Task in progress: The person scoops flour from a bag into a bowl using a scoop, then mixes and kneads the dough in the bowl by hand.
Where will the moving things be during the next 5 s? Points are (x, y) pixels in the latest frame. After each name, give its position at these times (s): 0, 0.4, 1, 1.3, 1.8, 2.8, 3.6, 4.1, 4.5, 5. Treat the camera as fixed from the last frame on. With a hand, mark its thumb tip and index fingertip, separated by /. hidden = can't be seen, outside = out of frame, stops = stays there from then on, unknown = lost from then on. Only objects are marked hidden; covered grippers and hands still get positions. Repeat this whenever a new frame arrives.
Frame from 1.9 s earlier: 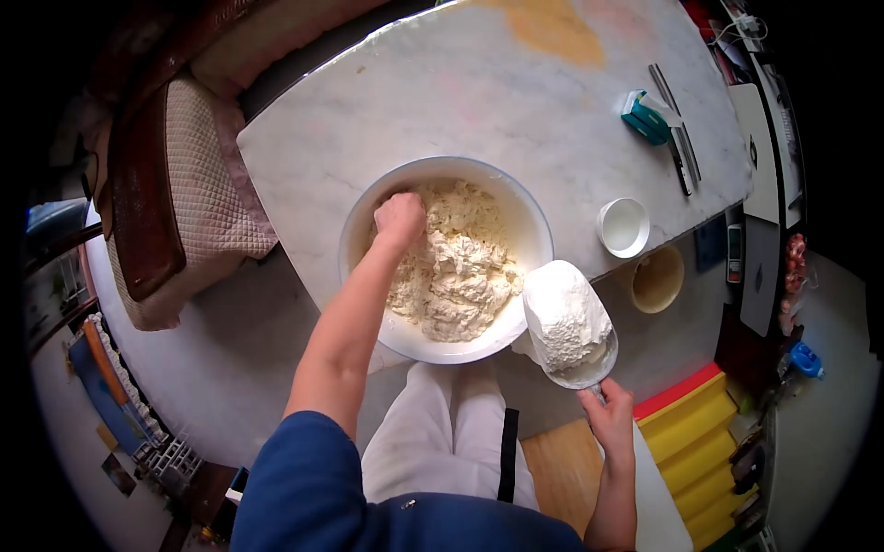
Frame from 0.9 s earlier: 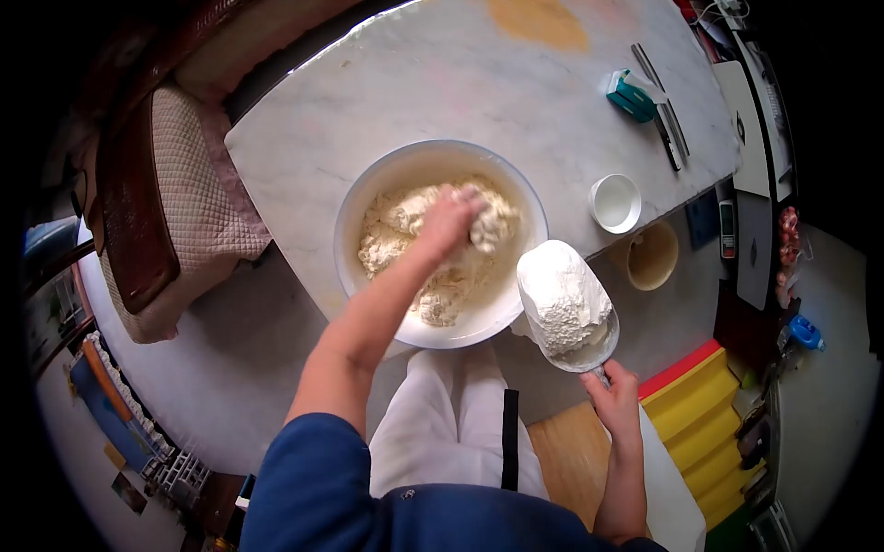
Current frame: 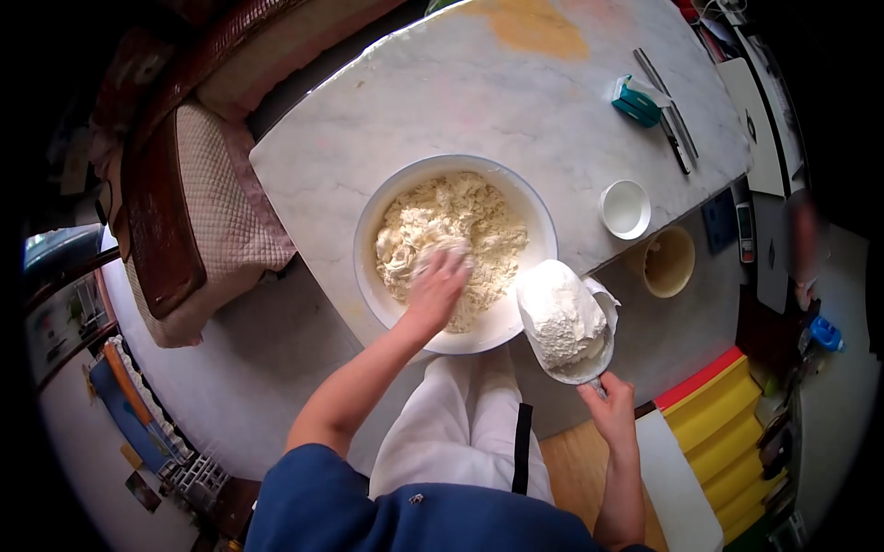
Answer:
left hand: (457, 279)/(467, 257) (490, 272)/(503, 258) (486, 259)/(501, 237) (508, 246)/(512, 218) (459, 332)/(453, 308) (490, 305)/(487, 293) (490, 239)/(491, 222) (453, 318)/(456, 314) (508, 227)/(504, 215) (469, 312)/(473, 311)

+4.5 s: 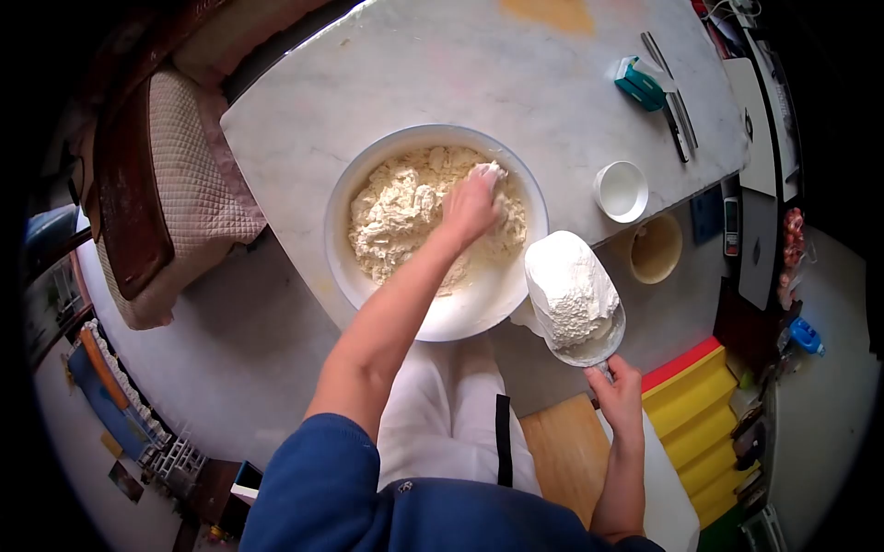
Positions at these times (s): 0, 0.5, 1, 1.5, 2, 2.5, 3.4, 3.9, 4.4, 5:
shaggy dough: (431, 214) (428, 221) (429, 221) (438, 215) (437, 212) (437, 214) (430, 221) (444, 225) (441, 237) (453, 237)
left hand: (500, 202)/(495, 188) (451, 292)/(455, 292) (481, 273)/(485, 261) (541, 231)/(519, 218) (459, 293)/(455, 272) (488, 246)/(485, 232) (446, 286)/(449, 278) (438, 200)/(435, 166) (497, 245)/(494, 227) (426, 255)/(402, 220)

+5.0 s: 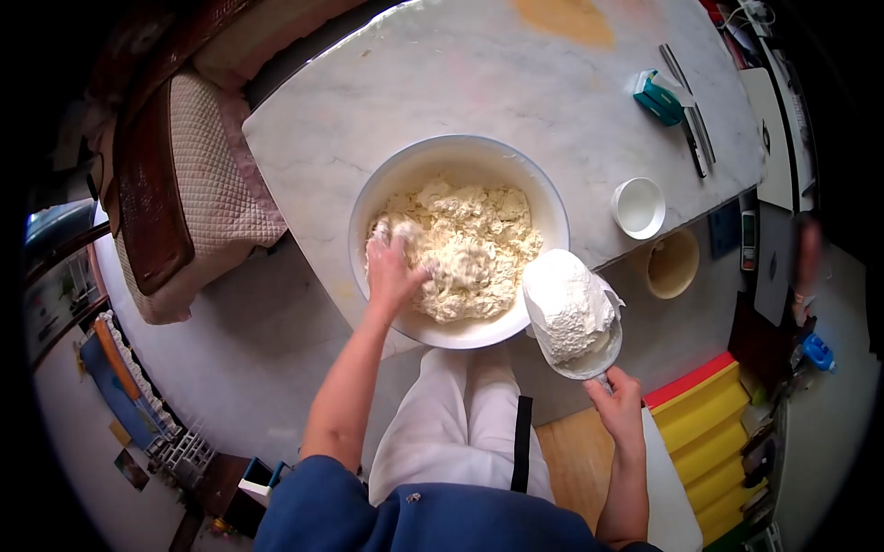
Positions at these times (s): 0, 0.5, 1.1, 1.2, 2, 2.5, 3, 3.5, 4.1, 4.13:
shaggy dough: (459, 250) (477, 246) (472, 248) (473, 249) (471, 236) (485, 237) (473, 238) (473, 238) (477, 233) (476, 232)
left hand: (432, 266)/(409, 233) (481, 208)/(448, 200) (439, 292)/(416, 267) (433, 269)/(409, 249) (502, 284)/(483, 257) (432, 239)/(409, 231) (440, 300)/(435, 294) (405, 228)/(395, 218) (449, 214)/(466, 214) (450, 209)/(468, 211)

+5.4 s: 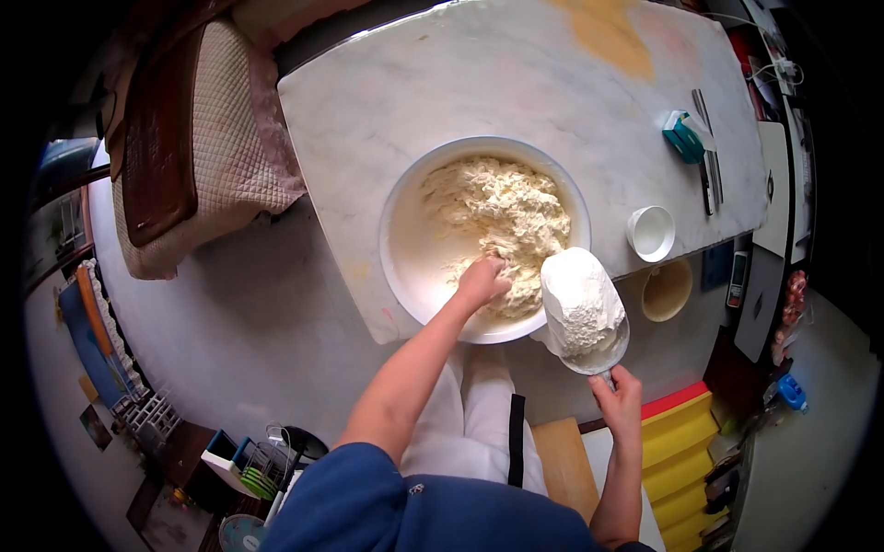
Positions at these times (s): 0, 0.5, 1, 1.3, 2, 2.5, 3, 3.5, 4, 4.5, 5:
flour scoop: (584, 312) (586, 313) (597, 312) (596, 313) (592, 312) (593, 312) stops
shaggy dough: (503, 228) (499, 239) (494, 249) (485, 250) (480, 251) (481, 252) (468, 244) (478, 248) (470, 252) (477, 252) (473, 246)
left hand: (501, 284)/(498, 271) (502, 194)/(492, 175) (469, 272)/(462, 253) (430, 289)/(430, 275) (515, 274)/(507, 258) (438, 239)/(445, 210) (525, 267)/(509, 256) (438, 239)/(447, 229) (506, 265)/(496, 242) (436, 268)/(449, 257) (525, 266)/(534, 235)

